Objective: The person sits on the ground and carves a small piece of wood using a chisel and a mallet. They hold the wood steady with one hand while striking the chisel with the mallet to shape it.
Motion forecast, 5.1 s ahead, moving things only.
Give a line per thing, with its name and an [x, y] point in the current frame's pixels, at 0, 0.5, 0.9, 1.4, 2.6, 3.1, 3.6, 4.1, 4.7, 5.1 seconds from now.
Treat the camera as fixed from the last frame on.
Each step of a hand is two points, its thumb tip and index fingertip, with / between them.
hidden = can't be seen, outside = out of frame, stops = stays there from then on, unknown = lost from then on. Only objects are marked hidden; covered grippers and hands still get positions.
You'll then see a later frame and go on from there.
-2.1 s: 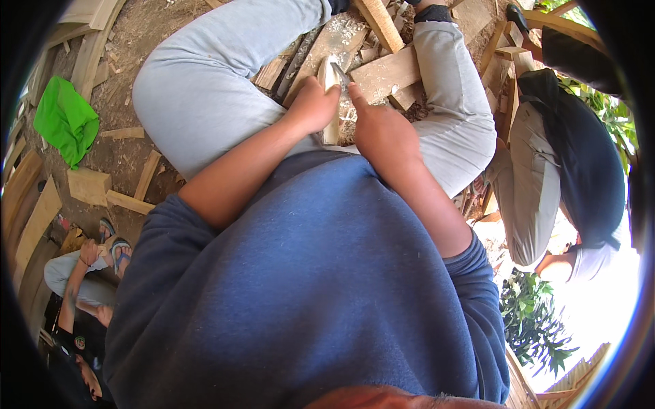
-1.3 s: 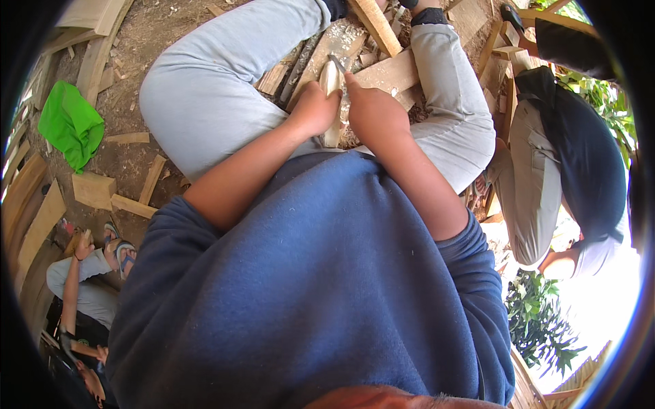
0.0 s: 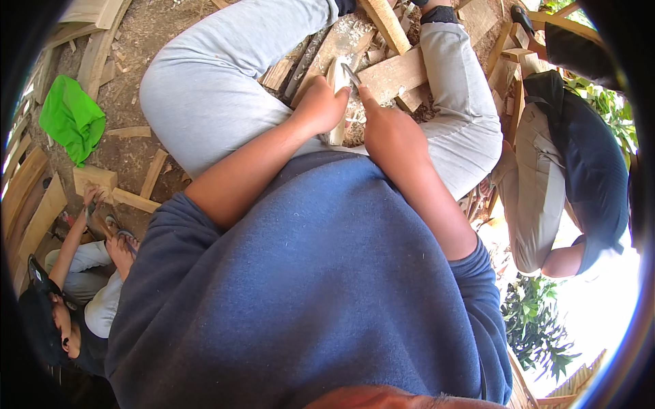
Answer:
small pale wood piece: [337, 100] [334, 98] [334, 110] [337, 115] [339, 120] [338, 119] [338, 119] [335, 118] [337, 120] [339, 113]
metal carving blade (chisel): [357, 83] [360, 73] [358, 92] [359, 97] [360, 100] [353, 90] [357, 94] [354, 91] [361, 101] [363, 94]
left hand: [343, 91]/[333, 94] [340, 82]/[336, 91] [344, 91]/[346, 100] [352, 112]/[354, 113] [354, 121]/[331, 116] [353, 122]/[327, 116] [351, 121]/[327, 113] [352, 123]/[330, 115] [347, 120]/[326, 114] [349, 106]/[334, 111]
right hand: [372, 119]/[366, 89] [375, 103]/[369, 76] [378, 124]/[369, 98] [377, 126]/[368, 101] [388, 141]/[373, 111] [372, 124]/[362, 93] [383, 133]/[370, 102] [372, 125]/[365, 100] [382, 137]/[372, 108] [392, 131]/[375, 100]

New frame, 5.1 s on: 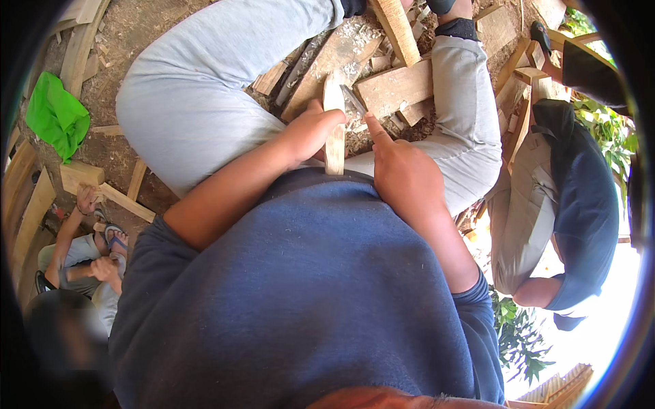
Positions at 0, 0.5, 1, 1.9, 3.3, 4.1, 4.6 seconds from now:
metal carving blade (chisel): [363, 111] [366, 109] [364, 109] [364, 105] [357, 99] [372, 111] [361, 100]
left hand: [346, 121]/[329, 119] [359, 130]/[342, 113] [354, 130]/[326, 113] [356, 130]/[333, 113] [357, 131]/[327, 112] stops
right hand: [390, 156]/[375, 119] [392, 155]/[378, 117] [388, 153]/[377, 115] [382, 143]/[376, 112] [376, 135]/[369, 104] [387, 143]/[379, 115] [379, 134]/[370, 104]

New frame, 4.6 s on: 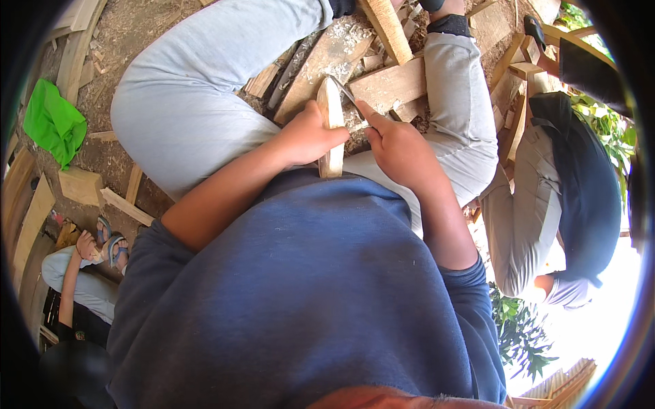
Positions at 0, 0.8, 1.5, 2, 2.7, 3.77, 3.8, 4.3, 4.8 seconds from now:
metal carving blade (chisel): [353, 100] [360, 115] [358, 114] [358, 114] [349, 96] [352, 117] [352, 117] [359, 125] [355, 114]
left hand: [347, 133]/[318, 113] [353, 121]/[332, 122] [347, 125]/[313, 110] [346, 127]/[312, 111] [347, 127]/[318, 111] [342, 120]/[338, 105] [343, 121]/[338, 106] [332, 110]/[321, 109] [329, 105]/[317, 109]
right hand: [372, 134]/[362, 104] [378, 152]/[371, 120] [378, 155]/[372, 123] [378, 152]/[372, 121] [366, 128]/[360, 98] [372, 155]/[366, 125] [374, 157]/[367, 127] [378, 162]/[370, 130] [368, 152]/[364, 122]

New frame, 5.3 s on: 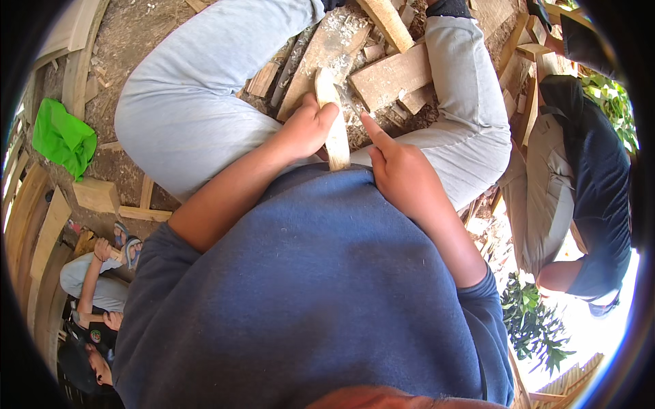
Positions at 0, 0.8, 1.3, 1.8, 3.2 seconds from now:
left hand: [332, 103]/[318, 105] [335, 100]/[320, 102] [337, 101]/[326, 107] [338, 104]/[323, 105] [362, 131]/[352, 115]
right hand: [373, 152]/[368, 120] [376, 155]/[369, 123] [379, 159]/[373, 127] [370, 144]/[364, 112] [385, 141]/[371, 104]

